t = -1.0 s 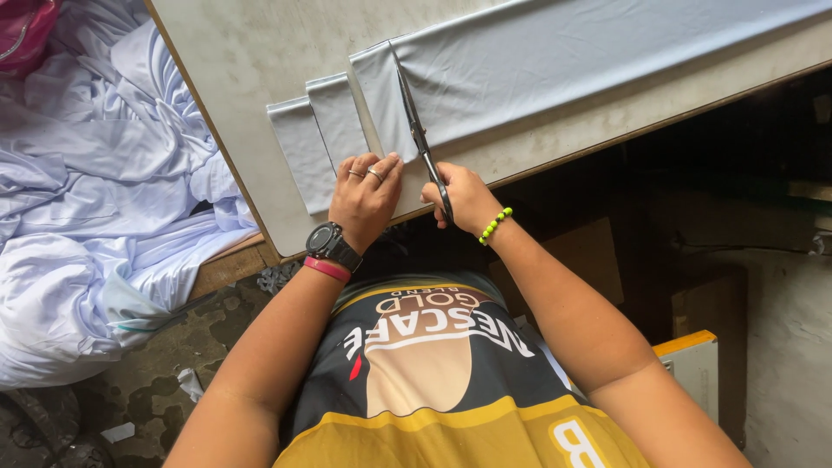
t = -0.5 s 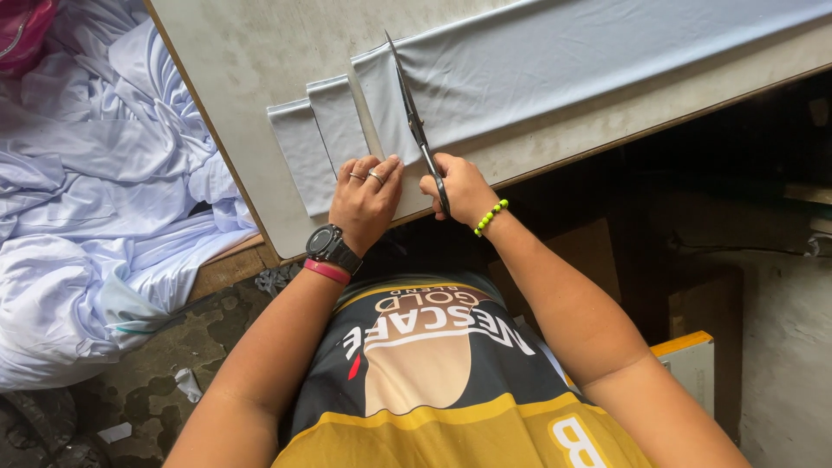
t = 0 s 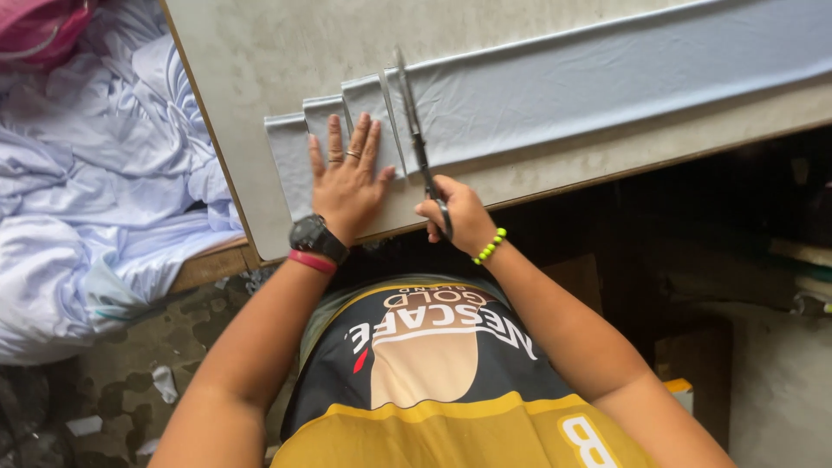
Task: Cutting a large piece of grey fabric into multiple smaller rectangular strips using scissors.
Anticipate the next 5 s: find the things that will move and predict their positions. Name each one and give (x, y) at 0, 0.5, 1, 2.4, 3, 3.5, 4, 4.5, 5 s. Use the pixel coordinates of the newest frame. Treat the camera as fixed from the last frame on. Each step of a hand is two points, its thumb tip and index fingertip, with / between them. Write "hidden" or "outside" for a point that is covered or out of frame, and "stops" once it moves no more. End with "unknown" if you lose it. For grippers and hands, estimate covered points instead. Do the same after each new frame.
black-handled scissors: (419, 143) (507, 168) (524, 229) (501, 238) (456, 217) (451, 210) (450, 201) (452, 201) (447, 182)
left hand: (391, 167)/(378, 129) (440, 197)/(424, 146) (452, 205)/(444, 150) (395, 128)/(426, 149) (402, 126)/(430, 150) (413, 175)/(421, 166) stops
right hand: (422, 208)/(429, 214) (495, 221)/(502, 225) (525, 283)/(533, 285) (490, 294)/(496, 305) (454, 272)/(460, 281) (446, 267)/(446, 269) (446, 257)/(452, 265) (449, 254)/(453, 266) (445, 239)/(451, 253)

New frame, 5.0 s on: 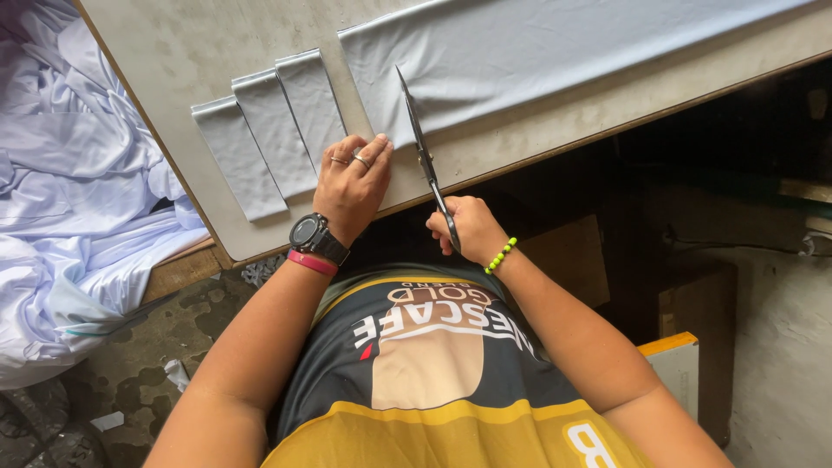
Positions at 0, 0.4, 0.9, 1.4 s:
black-handled scissors: (425, 159) (417, 136) (413, 116) (408, 101)
right hand: (428, 222)/(436, 237) (419, 203)/(429, 218) (413, 181)/(424, 198) (409, 166)/(419, 183)

